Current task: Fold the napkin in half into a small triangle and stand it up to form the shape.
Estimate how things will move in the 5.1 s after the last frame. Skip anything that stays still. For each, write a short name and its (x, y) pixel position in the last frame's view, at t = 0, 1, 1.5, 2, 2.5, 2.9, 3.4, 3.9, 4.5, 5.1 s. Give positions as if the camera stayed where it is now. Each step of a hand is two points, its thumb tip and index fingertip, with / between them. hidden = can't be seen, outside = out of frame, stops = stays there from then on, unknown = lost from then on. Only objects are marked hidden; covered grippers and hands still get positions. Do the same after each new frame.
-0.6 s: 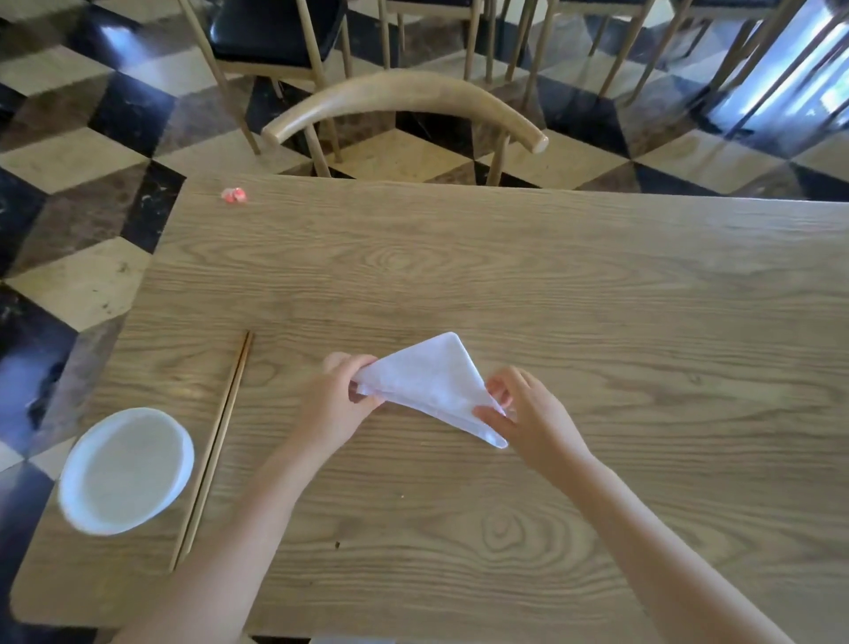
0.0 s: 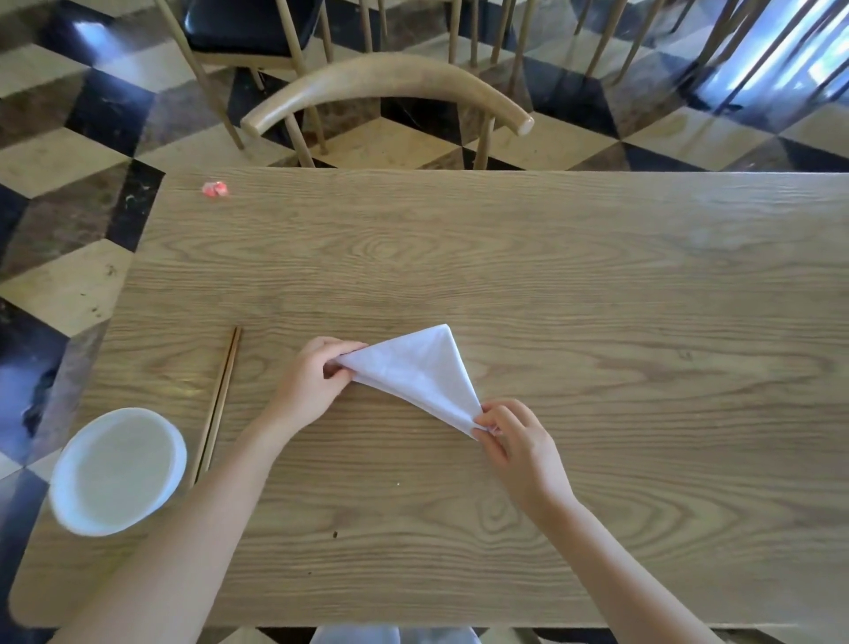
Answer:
white cloth napkin: (422, 370) (421, 373) (431, 378) (392, 356) (429, 376) (423, 380) (436, 341) (429, 319) (314, 395) (290, 430)
left hand: (347, 371)/(370, 347) (345, 363)/(355, 348) (388, 350)/(416, 318) (448, 377)/(460, 337) (410, 348)/(408, 309) (429, 366)/(426, 333) (438, 303)/(451, 312) (405, 361)/(407, 389) (275, 476)/(261, 485) (281, 501)/(267, 507)
right hand: (479, 431)/(479, 430) (482, 440)/(470, 436) (469, 455)/(463, 442) (434, 431)/(454, 385) (445, 443)/(455, 399) (454, 438)/(453, 410) (479, 366)/(486, 397) (489, 346)/(522, 379) (393, 367)/(399, 375) (307, 368)/(295, 367)

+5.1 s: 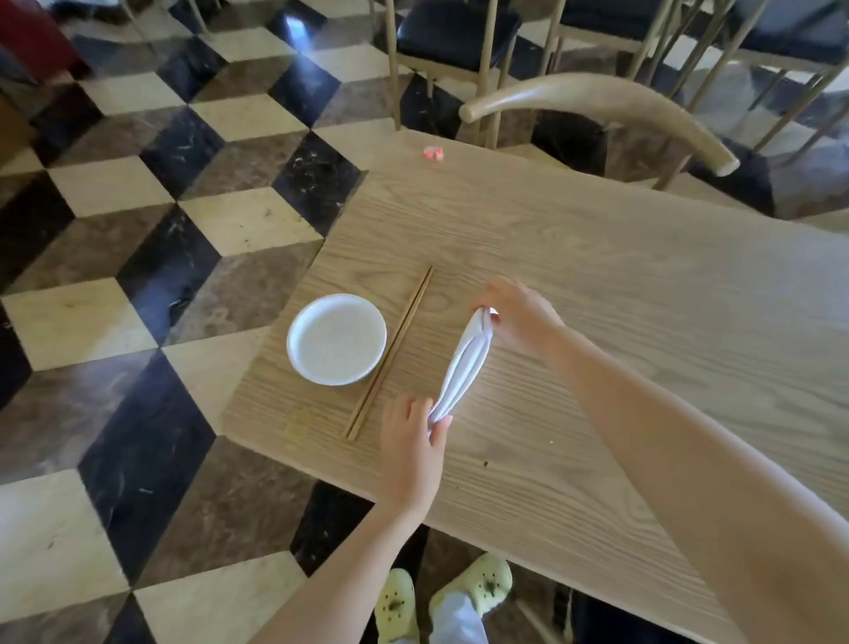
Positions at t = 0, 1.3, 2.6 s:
white cloth napkin: (464, 361) (484, 371) (481, 357)
right hand: (490, 314)/(475, 312) (473, 296)/(482, 308) (555, 343)/(551, 337)

